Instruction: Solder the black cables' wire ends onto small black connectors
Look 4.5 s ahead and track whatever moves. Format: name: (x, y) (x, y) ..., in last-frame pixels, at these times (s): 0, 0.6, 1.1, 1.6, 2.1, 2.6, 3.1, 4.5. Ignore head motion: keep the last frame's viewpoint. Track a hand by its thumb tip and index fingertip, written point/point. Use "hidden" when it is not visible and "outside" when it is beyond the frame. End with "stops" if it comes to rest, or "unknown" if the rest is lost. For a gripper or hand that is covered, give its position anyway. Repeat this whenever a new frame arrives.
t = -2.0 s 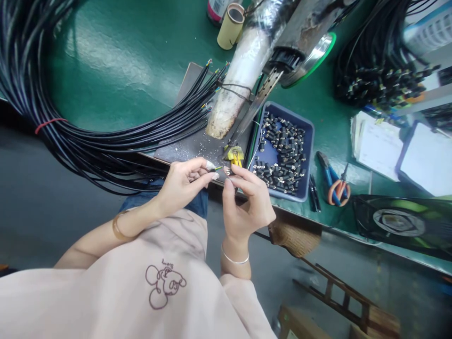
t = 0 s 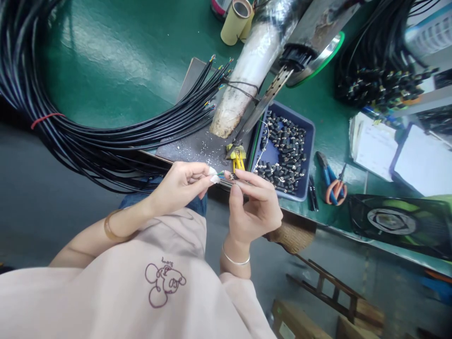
black cable with coloured wire ends: (208, 176) (211, 175) (212, 181) (207, 173) (209, 165) (209, 160) (210, 159) (208, 167)
small black connector: (231, 175) (235, 172) (237, 174) (235, 175) (226, 166) (228, 160) (230, 158) (226, 167)
left hand: (221, 181)/(207, 192) (223, 181)/(212, 185) (229, 192)/(216, 190) (220, 181)/(210, 179) (221, 173)/(211, 176) (222, 165)/(213, 170) (224, 162)/(215, 167) (222, 171)/(215, 174)
right hand: (230, 185)/(234, 186) (236, 177)/(235, 183) (238, 181)/(238, 183) (241, 181)/(242, 185) (226, 176)/(228, 179) (226, 168)/(228, 172) (226, 167)/(228, 169) (225, 172)/(226, 174)

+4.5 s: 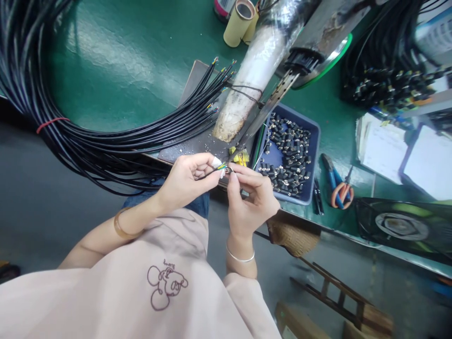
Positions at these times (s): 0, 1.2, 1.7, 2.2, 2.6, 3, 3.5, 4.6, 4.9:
left hand: (225, 175)/(218, 178) (223, 166)/(217, 170) (223, 167)/(214, 172) (227, 179)/(217, 183) (222, 177)/(216, 182) (221, 170)/(214, 175) (223, 167)/(215, 175) (223, 168)/(215, 177) (228, 179)/(219, 184)

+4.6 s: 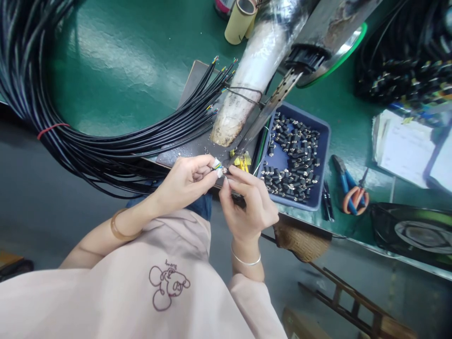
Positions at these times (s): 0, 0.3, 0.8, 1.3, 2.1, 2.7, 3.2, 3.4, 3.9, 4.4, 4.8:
black cable with coloured wire ends: (209, 170) (209, 176) (206, 184) (205, 185) (206, 171) (207, 166) (207, 166) (207, 169) (208, 165) (205, 173) (204, 184)
small black connector: (227, 171) (228, 177) (226, 188) (223, 189) (227, 173) (232, 165) (227, 168) (228, 172) (231, 165) (230, 176) (226, 184)
thin silver solder wire: (265, 151) (264, 151) (261, 156) (261, 159) (264, 153) (265, 145) (269, 151) (270, 153) (264, 148) (266, 153) (264, 155)
left hand: (221, 174)/(213, 183) (226, 185)/(217, 190) (227, 196)/(216, 198) (222, 194)/(214, 196) (220, 175)/(210, 181) (224, 168)/(212, 176) (223, 171)/(216, 176) (222, 175)/(214, 180) (226, 169)/(214, 174) (223, 179)/(212, 184) (218, 188)/(206, 202)
right hand: (224, 181)/(223, 188) (233, 181)/(232, 184) (226, 187)/(225, 194) (224, 190)/(220, 192) (228, 179)/(226, 186) (231, 174)/(230, 179) (227, 179)/(228, 188) (228, 181)/(229, 190) (228, 173)/(228, 180) (255, 183)/(254, 179) (227, 181)/(221, 181)

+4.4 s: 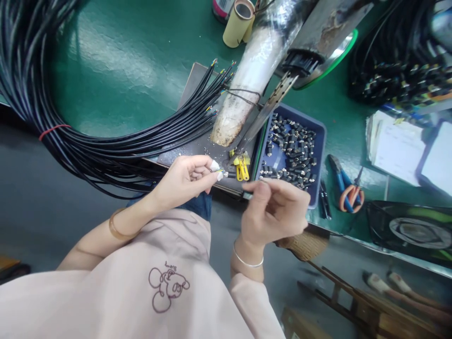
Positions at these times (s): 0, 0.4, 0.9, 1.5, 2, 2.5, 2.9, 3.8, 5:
black cable with coloured wire ends: (206, 172) (205, 184) (202, 183) (204, 185) (203, 176) (207, 172) (204, 168) (204, 174) (198, 187)
small black connector: (230, 175) (227, 183) (226, 182) (227, 188) (227, 176) (230, 169) (233, 165) (232, 172) (226, 188)
thin silver solder wire: (265, 153) (263, 154) (262, 154) (271, 166) (267, 162) (265, 156) (263, 148) (260, 147) (268, 170)
left hand: (223, 178)/(213, 183) (219, 187)/(207, 200) (221, 188)/(200, 203) (224, 194)/(208, 199) (219, 181)/(212, 184) (224, 175)/(221, 182) (223, 171)/(225, 174) (220, 177)/(217, 184) (219, 188)/(211, 196)
right hand: (255, 182)/(254, 178) (228, 180)/(222, 180) (224, 179)/(221, 180) (224, 190)/(222, 194) (251, 189)/(256, 187) (229, 177)/(230, 181) (230, 172)/(231, 177) (241, 180)/(243, 180) (226, 193)/(222, 185)

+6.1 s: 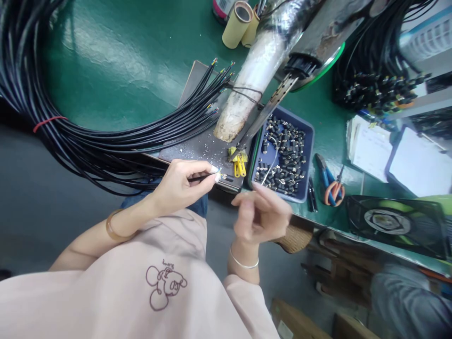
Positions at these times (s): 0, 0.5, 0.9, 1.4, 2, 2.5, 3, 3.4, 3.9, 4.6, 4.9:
black cable with coloured wire ends: (201, 178) (205, 173) (209, 169) (206, 167) (207, 164) (208, 163) (208, 163) (207, 174) (203, 172) (208, 164) (210, 162)
small black connector: (229, 178) (228, 169) (231, 165) (231, 163) (230, 163) (232, 160) (230, 164) (231, 172) (228, 171) (232, 163) (234, 162)
thin silver solder wire: (273, 164) (266, 155) (270, 153) (266, 150) (267, 147) (271, 144) (272, 145) (269, 152) stops
left hand: (217, 176)/(210, 186) (217, 174)/(211, 185) (218, 169)/(211, 182) (220, 165)/(213, 181) (224, 165)/(217, 180) (223, 164)/(217, 178) (223, 166)/(212, 177) (223, 175)/(216, 186) (221, 171)/(215, 181) (220, 163)/(217, 174) (220, 160)/(222, 170)
right hand: (248, 195)/(254, 181) (229, 174)/(230, 176) (229, 172)/(230, 176) (231, 171)/(233, 175) (230, 170)/(231, 176) (230, 169)/(233, 173) (229, 173)/(230, 180) (232, 175)/(232, 180) (227, 178)/(225, 183) (231, 173)/(233, 174) (231, 169)/(232, 171)

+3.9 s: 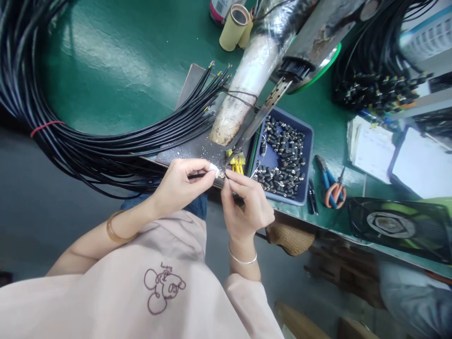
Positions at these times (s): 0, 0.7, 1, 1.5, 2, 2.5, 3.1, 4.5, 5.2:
black cable with coloured wire ends: (199, 175) (204, 167) (206, 166) (205, 166) (200, 171) (206, 181) (213, 183) (200, 179) (202, 171)
small black connector: (224, 174) (229, 166) (231, 165) (231, 165) (224, 169) (229, 185) (223, 183) (225, 179) (229, 172)
thin silver solder wire: (263, 155) (265, 155) (264, 153) (263, 152) (263, 149) (257, 155) (254, 162) (257, 158) (269, 169)
left hand: (217, 175)/(212, 184) (216, 166)/(213, 177) (217, 164)/(218, 174) (219, 164)/(222, 171) (213, 169)/(210, 180) (217, 185)/(217, 191) (209, 185)/(215, 183) (218, 183)/(211, 187) (220, 175)/(217, 178)
right hand: (223, 181)/(221, 187) (227, 176)/(229, 178) (227, 172)/(228, 174) (227, 175)/(229, 183) (223, 178)/(224, 185) (235, 179)/(228, 196) (223, 186)/(221, 188) (229, 179)/(223, 182) (275, 200)/(288, 191)

